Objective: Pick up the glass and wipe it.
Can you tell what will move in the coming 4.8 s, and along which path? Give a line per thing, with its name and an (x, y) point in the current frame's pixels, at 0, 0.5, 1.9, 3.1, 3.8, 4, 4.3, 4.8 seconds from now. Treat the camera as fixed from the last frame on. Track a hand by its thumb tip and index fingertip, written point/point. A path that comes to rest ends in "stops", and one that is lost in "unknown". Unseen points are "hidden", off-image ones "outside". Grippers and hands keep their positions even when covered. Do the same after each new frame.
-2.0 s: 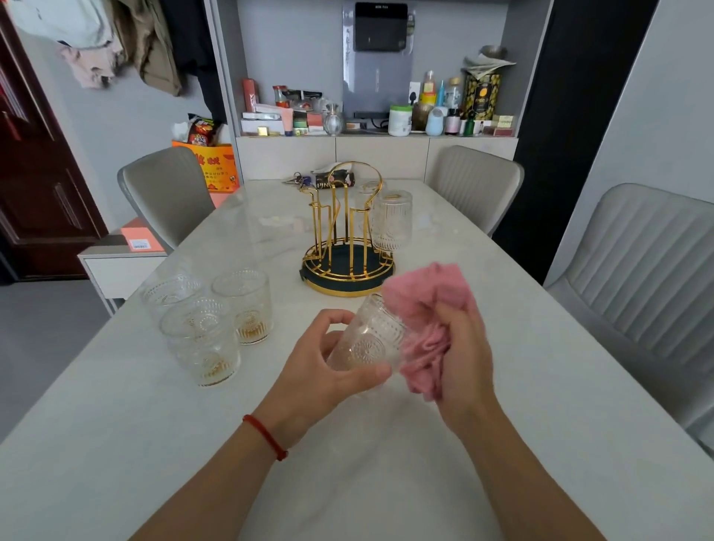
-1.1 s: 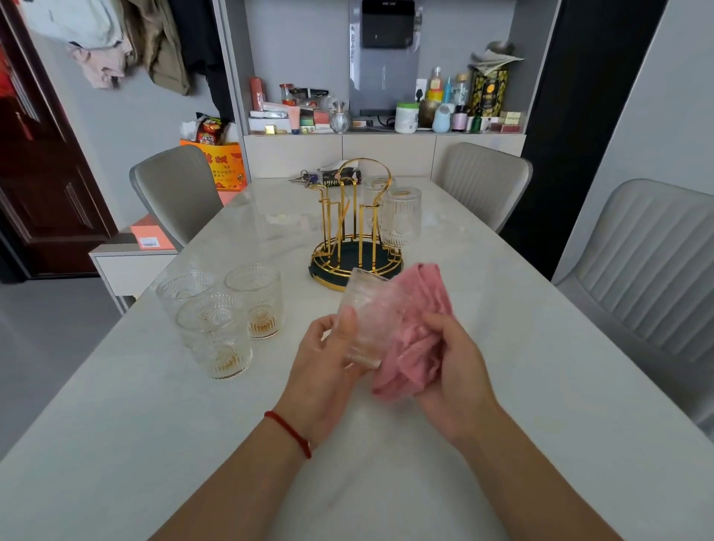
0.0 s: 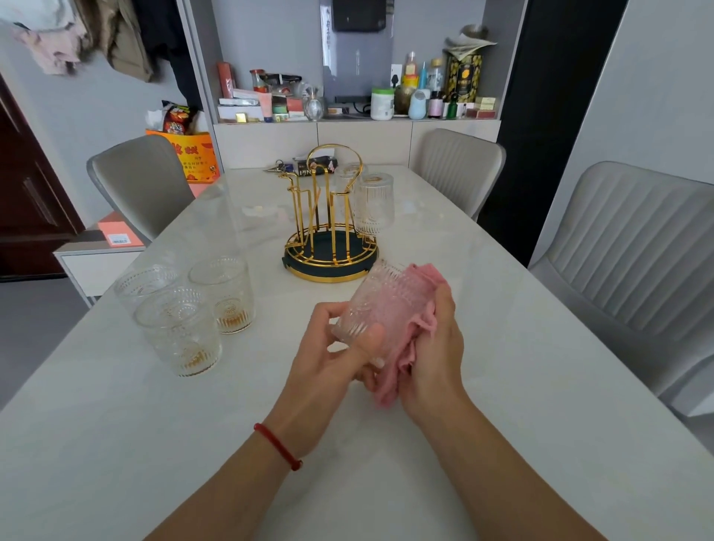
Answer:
clear ribbed glass: (382, 311) (396, 311) (398, 318) (403, 313) (398, 315) (398, 313) (400, 309) (398, 314)
pink cloth: (409, 329) (419, 341) (415, 356) stops
left hand: (381, 328)/(366, 320) (394, 342)/(368, 313) (392, 341)/(361, 327) (369, 317)/(371, 366) (392, 332)/(365, 340) (380, 327)/(369, 366) (398, 337)/(370, 352) (388, 326)/(366, 360)
right hand: (428, 278)/(396, 304) (435, 282)/(408, 297) (425, 302)/(409, 313) (421, 297)/(406, 305) (431, 304)/(421, 321) (415, 294)/(398, 303) (433, 304)/(423, 324) (428, 296)/(414, 312)

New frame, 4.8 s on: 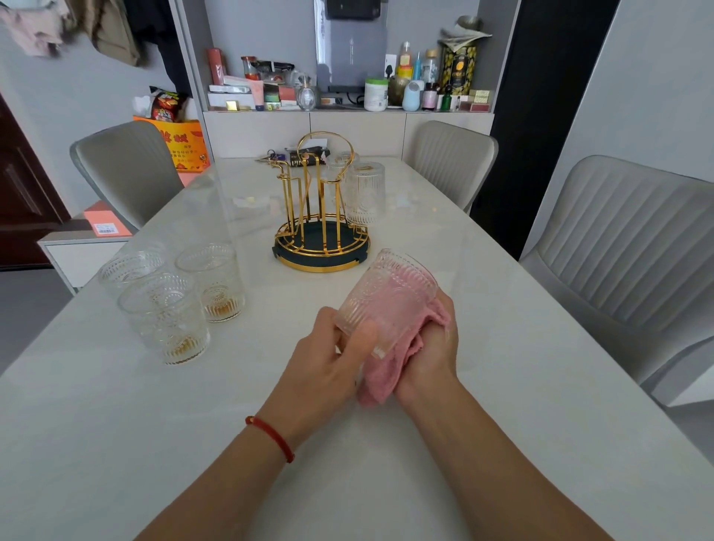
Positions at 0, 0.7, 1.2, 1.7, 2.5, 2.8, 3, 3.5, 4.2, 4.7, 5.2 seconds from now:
clear ribbed glass: (386, 301) (382, 303) (331, 297) (305, 333) (302, 335) (305, 340) (300, 340) (300, 337) (301, 357) (306, 337) (313, 330)
pink cloth: (403, 341) (412, 319) (380, 292) (318, 347) (323, 365) (318, 363) (328, 370) (330, 356) (333, 359) (335, 360) (346, 355)
left hand: (376, 312)/(354, 347) (348, 299)/(374, 345) (301, 295)/(328, 308) (278, 290)/(271, 317) (274, 280)/(252, 318) (270, 288)/(263, 317) (269, 281)/(248, 319) (259, 286)/(247, 323) (284, 307)/(300, 331) (276, 291)/(311, 315) (282, 292)/(316, 284)
right hand: (417, 284)/(402, 299) (423, 271)/(403, 281) (382, 269)/(369, 271) (328, 380)/(314, 375) (289, 406)/(275, 353) (336, 384)/(291, 360) (325, 376)/(278, 348) (317, 352)/(317, 352) unknown

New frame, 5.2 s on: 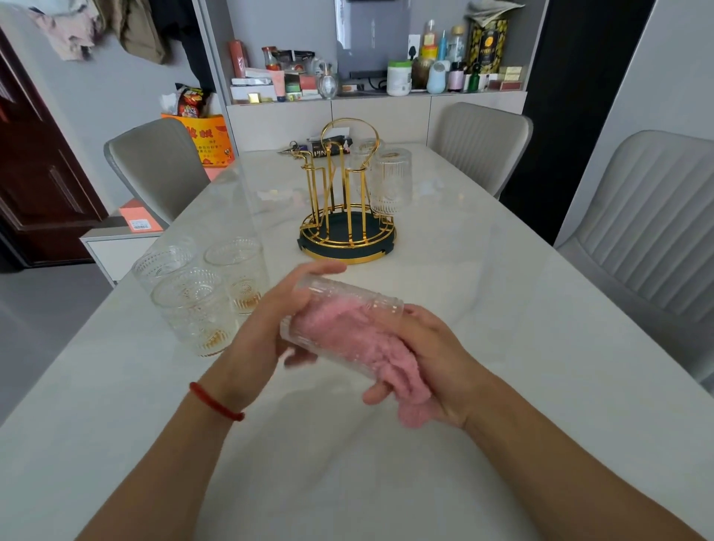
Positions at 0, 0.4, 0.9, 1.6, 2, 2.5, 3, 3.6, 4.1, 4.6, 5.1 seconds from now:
clear ribbed glass: (341, 325) (352, 335) (351, 336) (339, 336) (344, 330) (335, 331) (349, 323) stops
pink cloth: (377, 351) (389, 360) (386, 361) (376, 367) (377, 350) (380, 349) (386, 343) (391, 347) (395, 345) (399, 338) (400, 340)
left hand: (309, 285)/(344, 277) (311, 292)/(346, 279) (304, 289)/(340, 279) (310, 288)/(338, 316) (309, 282)/(339, 306) (301, 282)/(322, 308) (322, 285)/(348, 328) (322, 286)/(328, 339) (331, 297)/(347, 292) (337, 336)/(335, 271) (324, 308)/(335, 298)
right hand: (360, 317)/(339, 336) (358, 327)/(346, 334) (364, 327)/(354, 340) (348, 329)/(346, 375) (355, 320)/(356, 348) (364, 318)/(353, 345) (374, 314)/(360, 337) (382, 309)/(366, 330) (387, 309)/(367, 334) (395, 304)/(367, 323) (394, 303)/(369, 323)

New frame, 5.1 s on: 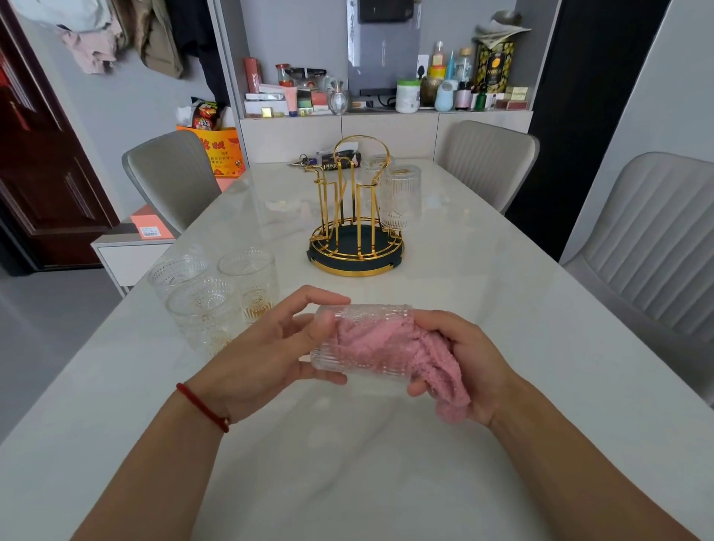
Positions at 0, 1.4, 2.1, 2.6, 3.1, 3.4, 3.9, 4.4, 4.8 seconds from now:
clear ribbed glass: (363, 340) (348, 305) (340, 315) (353, 327) (335, 329) (340, 335) (346, 334) (357, 320) (348, 340)
pink cloth: (411, 355) (473, 283) (431, 310) (414, 331) (382, 343) (381, 365) (385, 365) (397, 356) (396, 363)
left hand: (337, 320)/(346, 310) (337, 344)/(324, 291) (302, 310)/(340, 297) (308, 301)/(334, 302) (299, 292)/(334, 309) (313, 296)/(322, 324) (325, 301)/(332, 323) (324, 289)/(344, 296) (334, 298)/(357, 327)
right hand: (405, 317)/(381, 337) (501, 262)/(469, 258) (441, 275)/(428, 264) (416, 284)/(383, 289) (372, 329)/(361, 325) (368, 331)/(386, 360) (386, 324)/(403, 361) (390, 305)/(390, 333) (386, 314)/(403, 349)

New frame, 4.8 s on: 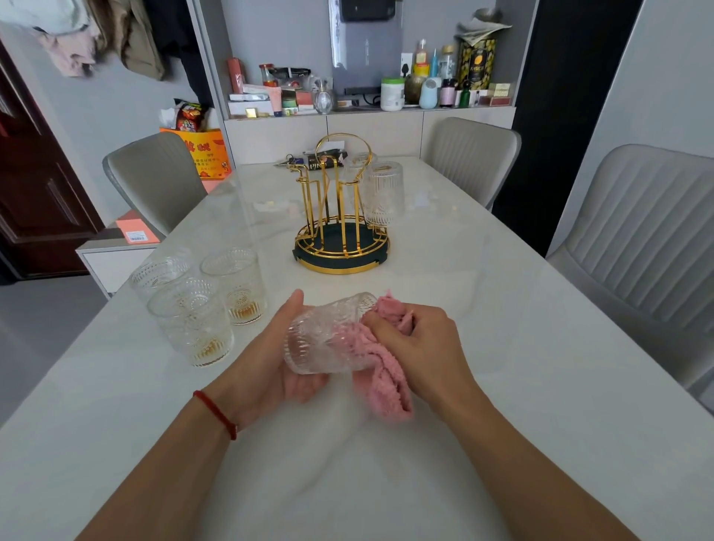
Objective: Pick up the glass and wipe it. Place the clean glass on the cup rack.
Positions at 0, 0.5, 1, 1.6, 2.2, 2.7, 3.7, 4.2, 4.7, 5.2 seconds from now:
clear ribbed glass: (331, 336) (330, 340) (332, 335) (342, 321) (342, 319) (334, 321) (293, 308) (308, 304) (331, 211) (319, 76)
pink cloth: (379, 357) (381, 358) (382, 356) (387, 343) (386, 345) (381, 344) (325, 319) (359, 323) (399, 295) (391, 290)
left hand: (315, 294)/(340, 322) (315, 308)/(337, 339) (308, 299)/(336, 353) (308, 299)/(334, 293) (292, 286)/(336, 315) (306, 294)/(336, 327) (349, 319)/(290, 242) (355, 328)/(297, 244) (349, 187)/(297, 153) (335, 44)/(287, 32)
right hand: (368, 309)/(387, 343) (368, 309)/(385, 341) (370, 304)/(385, 336) (384, 295)/(398, 334) (381, 299)/(394, 332) (380, 296)/(387, 323) (334, 344)/(302, 323) (358, 339)/(339, 308) (399, 243)/(385, 264) (401, 274)/(390, 272)

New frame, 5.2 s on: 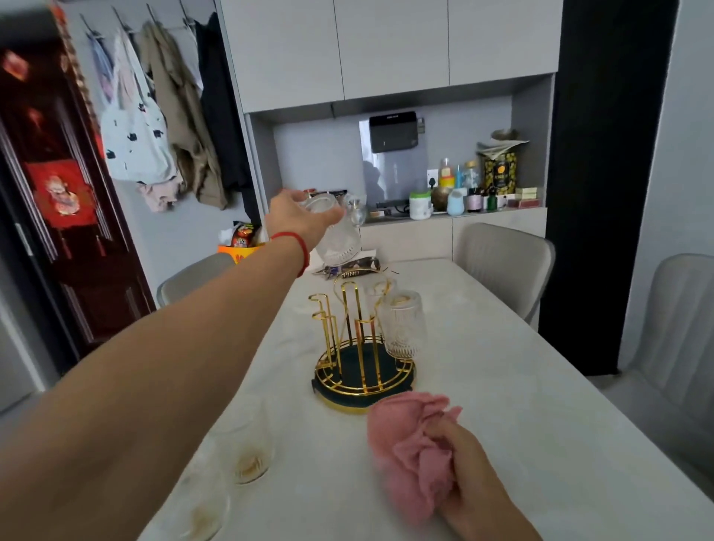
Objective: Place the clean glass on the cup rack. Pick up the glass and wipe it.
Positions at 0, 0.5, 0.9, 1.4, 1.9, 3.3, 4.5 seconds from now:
clear ribbed glass: (331, 229) (343, 266) (346, 296) stops
pink cloth: (409, 450) (415, 446) (416, 443) (402, 446) (344, 531) (384, 525) (438, 526)
clear ribbed glass: (195, 500) (195, 500) (195, 500) (195, 500) (195, 500) (350, 499) (415, 503)
left hand: (345, 202)/(306, 194) (359, 259)/(336, 251) (359, 289)/(336, 278) (349, 321)/(353, 306) (309, 474)/(317, 483) outside/(348, 471) (379, 536)/(388, 496)
right hand: (420, 428)/(409, 425) (417, 442)/(419, 454) (422, 402)/(412, 413) (417, 418)/(432, 420) (388, 516)/(371, 465) (405, 443)/(353, 429) (481, 460)/(420, 446)

